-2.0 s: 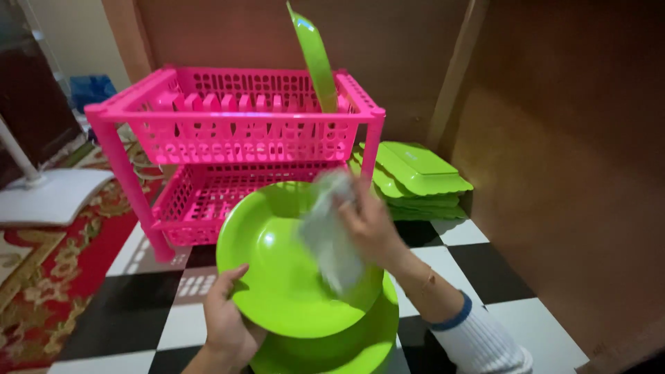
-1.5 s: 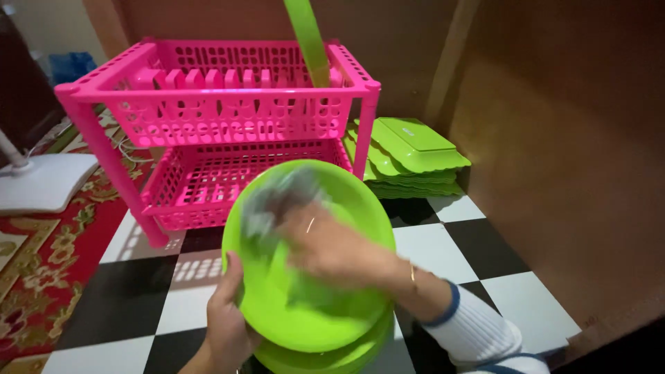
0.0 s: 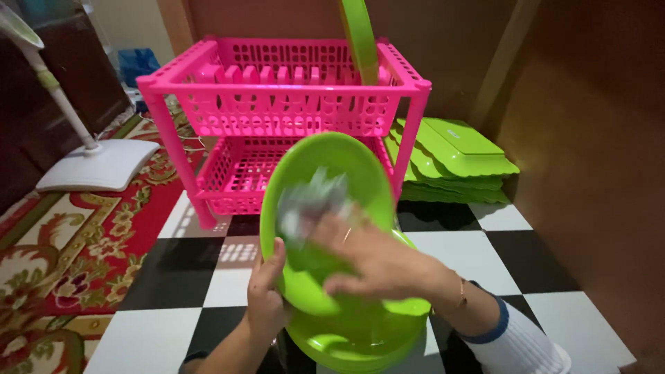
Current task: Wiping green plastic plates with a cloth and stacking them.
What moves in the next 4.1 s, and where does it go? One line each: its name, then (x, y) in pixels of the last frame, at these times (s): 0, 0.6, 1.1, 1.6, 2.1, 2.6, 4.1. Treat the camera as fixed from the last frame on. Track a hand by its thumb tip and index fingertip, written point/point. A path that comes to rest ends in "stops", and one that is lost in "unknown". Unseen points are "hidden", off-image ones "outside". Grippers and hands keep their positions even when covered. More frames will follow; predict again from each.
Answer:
round green plastic plate: (327, 221) (361, 241) (341, 229) (328, 224) (313, 214) (340, 224) (296, 210)
pale green-white cloth: (310, 206) (332, 192) (308, 213) (299, 245) (314, 244) (307, 252) (335, 239)
left hand: (271, 241)/(293, 227) (275, 246)/(304, 232) (267, 242)/(300, 230) (250, 242)/(290, 227) (238, 234)/(277, 214) (255, 230)/(290, 220) (230, 234)/(259, 217)
right hand: (324, 287)/(309, 217) (332, 277)/(325, 218) (318, 299)/(302, 235) (322, 335)/(299, 265) (324, 333)/(308, 260) (325, 323)/(302, 263) (334, 286)/(331, 249)

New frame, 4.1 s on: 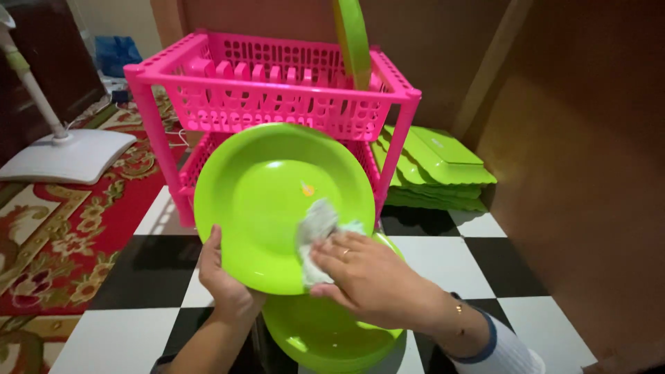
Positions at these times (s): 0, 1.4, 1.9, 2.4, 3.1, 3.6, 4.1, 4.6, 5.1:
round green plastic plate: (284, 208) (348, 25) hidden hidden hidden (330, 67) (330, 67) hidden hidden
round green plastic plate: (330, 327) (330, 327) (330, 327) (330, 327) (330, 327) (330, 327) (330, 327) (326, 271) (325, 254)
pale green-white cloth: (324, 237) (375, 101) hidden hidden hidden hidden (349, 125) (340, 303) (370, 263)
left hand: (215, 229)/(246, 214) (319, 159)/(315, 110) (336, 47)/(334, 40) (328, 56)/(318, 54) (330, 53)/(317, 57) (334, 55)/(321, 59) (317, 47)/(303, 54) (297, 246)/(289, 211) (281, 240)/(286, 209)
right hand: (322, 284)/(319, 247) (385, 70)/(413, 86) unknown

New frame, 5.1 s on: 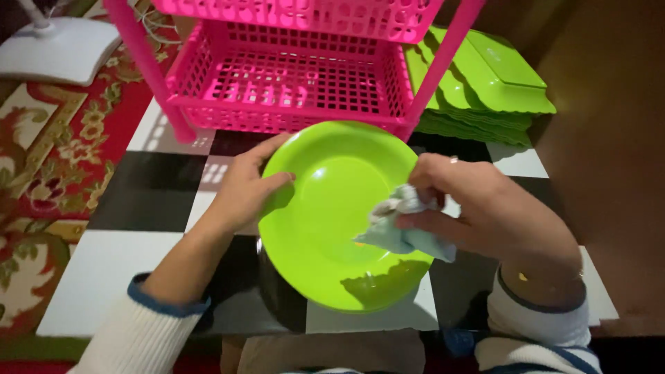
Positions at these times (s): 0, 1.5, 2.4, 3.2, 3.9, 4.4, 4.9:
round green plastic plate: (347, 213) (338, 189) (347, 201) (366, 219) (316, 164) (324, 172) (345, 199)
pale green-white cloth: (403, 226) (377, 139) (326, 145) (338, 153) (315, 221) (337, 230) (352, 127)
left hand: (289, 179)/(296, 140) (258, 191)/(286, 177) (259, 208)/(287, 193) (255, 187)/(311, 177) (193, 174)/(264, 152) (203, 177)/(270, 157) (222, 184)/(291, 167)
right hand: (409, 226)/(417, 197) (376, 194)/(377, 149) (328, 241)/(322, 166) (332, 232)/(338, 168) (320, 302)/(322, 226) (334, 310)/(349, 228) (338, 199)/(347, 130)

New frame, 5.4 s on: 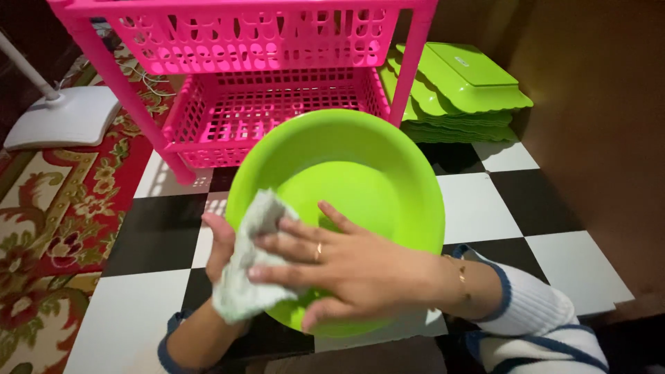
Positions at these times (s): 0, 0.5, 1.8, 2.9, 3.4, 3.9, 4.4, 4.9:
round green plastic plate: (336, 218) (290, 188) (355, 241) (308, 203) (295, 195) (350, 254) (295, 200) (322, 214)
pale green-white cloth: (255, 258) (348, 203) (276, 253) (282, 236) (333, 160) (285, 210) (345, 242) (306, 238)
left hand: (198, 210)/(275, 183) (185, 204)/(242, 171) (226, 212)/(308, 203) (180, 214)/(244, 179) (179, 214)/(236, 177) (218, 217)/(301, 198) (186, 204)/(247, 177) (208, 201)/(258, 184)
right hand: (305, 331)/(256, 275) (334, 249)/(343, 198) (308, 333)/(268, 259) (313, 309)/(276, 242) (342, 221)/(324, 177) (320, 296)/(280, 222) (368, 291)/(359, 266) (346, 321)/(306, 258)

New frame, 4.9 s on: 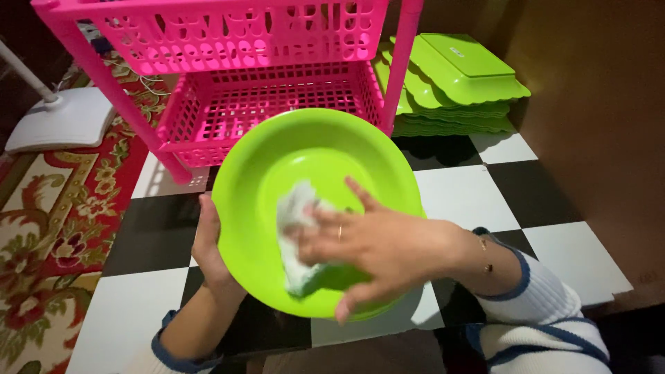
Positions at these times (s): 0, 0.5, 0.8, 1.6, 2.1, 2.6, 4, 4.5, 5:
round green plastic plate: (318, 212) (316, 216) (324, 225) (340, 230) (323, 206) (275, 189) (343, 163) (350, 156) (350, 171)
pale green-white cloth: (301, 236) (276, 245) (307, 170) (307, 148) (269, 297) (347, 203) (459, 124) (429, 60) (398, 65)
left hand: (203, 201)/(253, 183) (212, 194)/(251, 180) (225, 204)/(259, 185) (237, 249)/(281, 235) (216, 237)/(276, 220) (143, 220)/(200, 177) (221, 213)/(238, 164) (280, 177)/(295, 170) (286, 220)/(288, 188)
right hand: (342, 319)/(302, 257) (303, 327)/(268, 252) (309, 238)/(300, 169) (311, 231)/(292, 167) outside/(270, 286) (363, 261)/(339, 213) (467, 187)/(465, 128) (426, 108)/(435, 70) (361, 160)/(371, 105)

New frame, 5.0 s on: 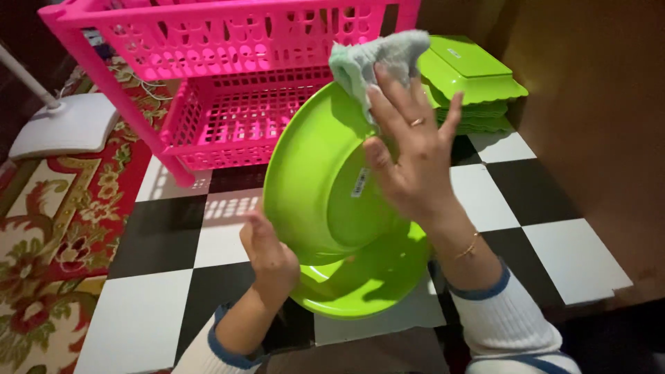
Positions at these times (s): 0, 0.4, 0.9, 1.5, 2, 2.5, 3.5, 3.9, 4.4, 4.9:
round green plastic plate: (338, 171) (333, 171) (318, 168) (320, 184) (308, 170) (293, 148) (283, 162) (302, 169) (359, 192) (253, 149)
pale green-white cloth: (376, 68) (380, 69) (370, 100) (353, 82) (276, 230) (399, 127) (328, 109) (330, 112) (261, 191) (360, 79)
left hand: (276, 222)/(278, 190) (258, 216)/(286, 216) (227, 202)/(258, 178) (219, 188)/(255, 164) (182, 188)/(252, 157) (184, 163)/(222, 133) (177, 197)/(216, 151) (193, 199)/(231, 164) (199, 226)/(261, 182) (141, 213)/(180, 161)
right hand: (345, 161)/(353, 107) (365, 163)/(363, 105) (334, 205)/(345, 134) (320, 156)/(336, 96) (282, 319)/(271, 253) (402, 199)/(407, 134) (322, 220)/(307, 149) (316, 223)/(309, 148) (256, 304)/(246, 222) (337, 185)/(363, 78)

